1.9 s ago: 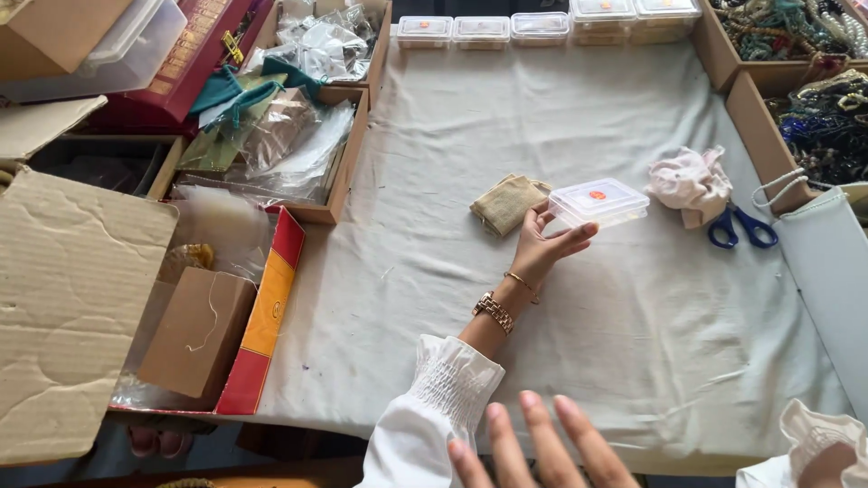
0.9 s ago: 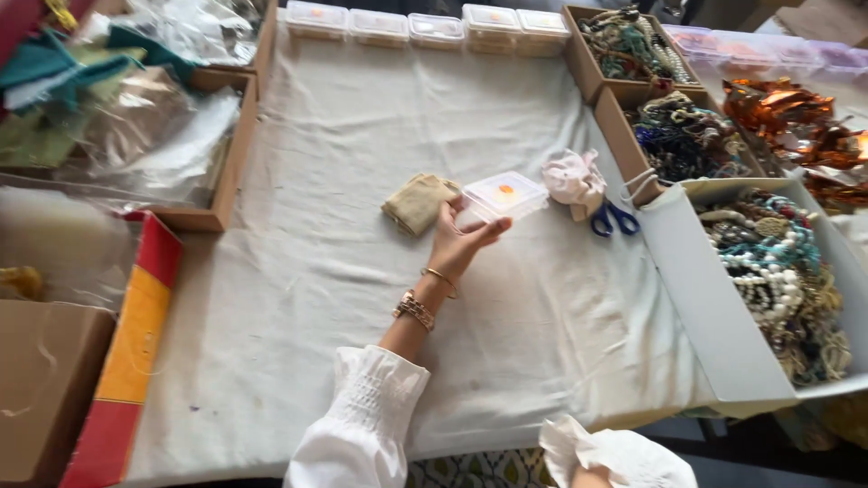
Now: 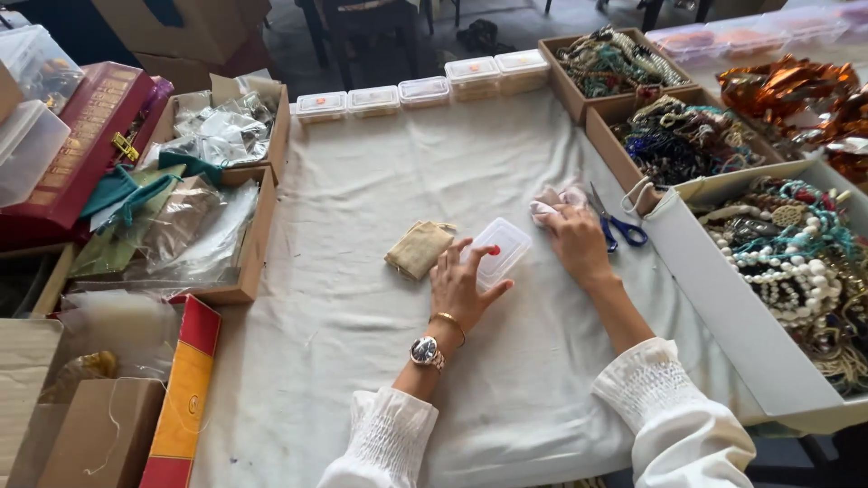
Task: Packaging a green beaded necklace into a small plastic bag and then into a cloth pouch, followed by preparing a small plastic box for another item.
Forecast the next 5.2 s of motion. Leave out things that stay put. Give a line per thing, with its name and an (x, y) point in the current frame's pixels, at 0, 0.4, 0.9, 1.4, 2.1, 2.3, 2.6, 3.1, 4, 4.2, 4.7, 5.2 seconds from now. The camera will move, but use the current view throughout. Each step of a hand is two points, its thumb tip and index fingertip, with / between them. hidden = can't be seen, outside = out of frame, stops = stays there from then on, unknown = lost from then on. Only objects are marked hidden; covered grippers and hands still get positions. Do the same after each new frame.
small clear plastic box with orange sticker: (495, 252) (498, 250) (485, 253) (477, 254) (482, 272) (484, 257) (487, 254) (484, 256) (489, 250) stops
crumpled pale pink cloth: (559, 203) (536, 230) (521, 232) (521, 244) (486, 258) (504, 254) (491, 250) (500, 245) (492, 254) (488, 257) (495, 249) (500, 243)
left hand: (510, 287)/(486, 246) (505, 281)/(492, 246) (457, 244)/(458, 236) (449, 242)/(419, 232) (505, 298)/(488, 250) (489, 289)/(475, 247) (482, 290)/(460, 226) (495, 297)/(461, 237) (489, 289)/(459, 240) (490, 290)/(459, 242) (493, 287)/(458, 244) (480, 288)/(461, 244)
right hand: (544, 228)/(541, 214) (537, 231)/(529, 218) (511, 253)/(515, 225) (520, 258)/(517, 240) (492, 267)/(500, 245) (501, 266)/(501, 260) (474, 287)/(474, 265) (485, 286)/(488, 259) (473, 281)/(482, 261) (493, 272)/(490, 261) (486, 265)/(482, 256) (469, 285)/(471, 261)

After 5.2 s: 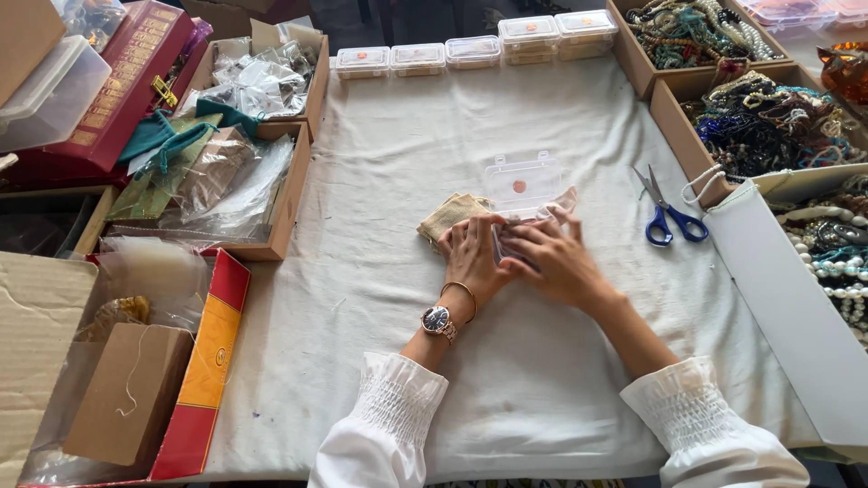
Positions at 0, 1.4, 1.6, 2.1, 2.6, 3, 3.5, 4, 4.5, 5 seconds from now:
crumpled pale pink cloth: (542, 221) (550, 223) (550, 225) (548, 225) (559, 224) (553, 230) (555, 227) (562, 225) (549, 230) (548, 230)
right hand: (506, 264)/(509, 238) (513, 263)/(507, 241) (528, 259)/(516, 251) (505, 269)/(505, 248) (519, 259)/(547, 232) (515, 263)/(514, 248) (531, 257)/(527, 249) (523, 261)/(541, 226) (505, 261)/(509, 242) (506, 276)/(507, 240)

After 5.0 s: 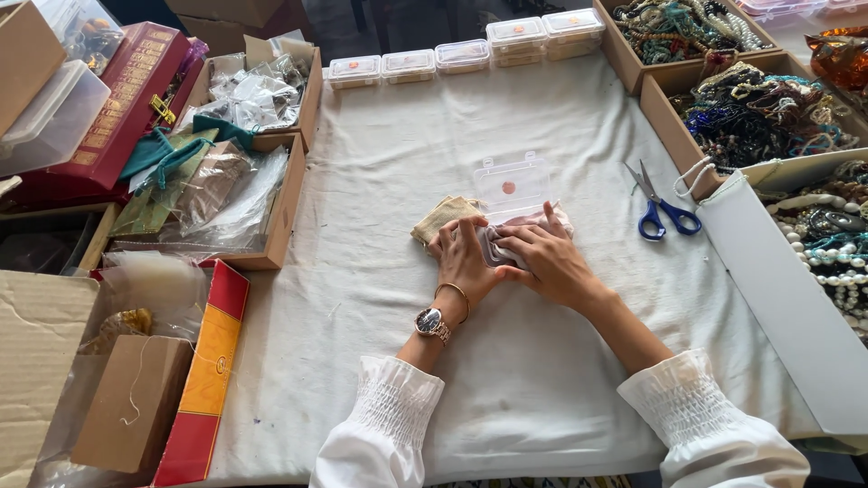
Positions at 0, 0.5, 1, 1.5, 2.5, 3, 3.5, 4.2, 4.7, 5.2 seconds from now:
small clear plastic box with orange sticker: (518, 228) (512, 233) (515, 229) (522, 234) (511, 232) (506, 243) stops
crumpled pale pink cloth: (534, 228) (540, 228) (529, 238) (620, 176) (613, 189) stops
folded beige cloth pouch: (445, 221) (445, 221) (445, 221) (445, 221) (450, 225) (454, 203) (497, 235) (514, 224) (510, 234) (509, 237)
left hand: (511, 273)/(483, 223) (518, 267)/(486, 224) (513, 267)/(484, 224) (522, 268)/(483, 223) (448, 231)/(407, 199) (435, 204)/(397, 183) (481, 227)/(454, 201) (492, 234)/(452, 203) (483, 234)/(451, 208) (481, 236)/(480, 219)
right hand: (496, 275)/(497, 240) (507, 258)/(535, 225) (497, 260)/(508, 234) (594, 195)/(614, 168) (533, 229)/(534, 208) (526, 234)/(525, 208) (526, 231)/(521, 215) (544, 222)/(543, 213) (540, 225)/(541, 219) (536, 229)/(535, 218)

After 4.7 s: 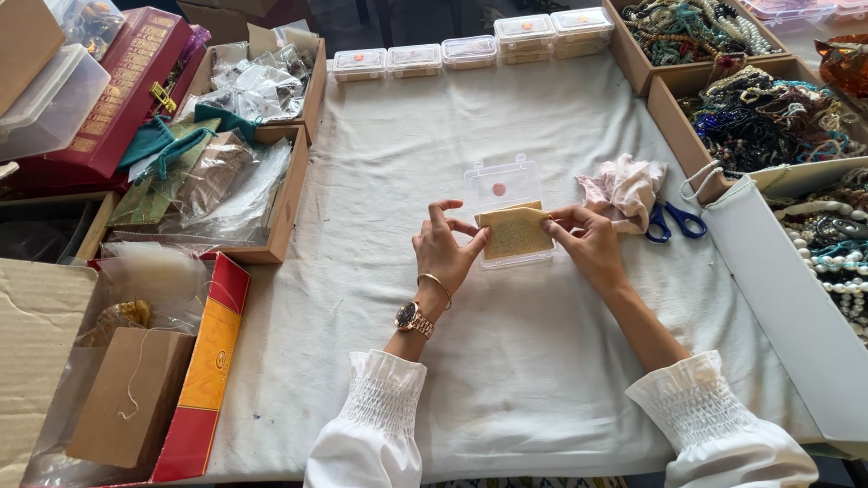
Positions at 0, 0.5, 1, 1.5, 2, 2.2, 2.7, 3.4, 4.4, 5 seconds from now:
left hand: (489, 231)/(457, 203) (487, 233)/(486, 215) (493, 235)/(487, 219) (509, 244)/(497, 241) (504, 237)/(498, 232) (477, 222)/(471, 214) (483, 239)/(473, 231) (501, 242)/(489, 233) (491, 241)/(490, 216) (492, 248)/(458, 205)
right hand: (546, 224)/(547, 217) (542, 227)/(542, 216) (536, 231)/(537, 219) (536, 242)/(528, 223) (535, 237)/(529, 222) (552, 227)/(546, 211) (555, 227)/(546, 213) (548, 228)/(537, 203) (552, 234)/(552, 194) (553, 237)/(543, 201)

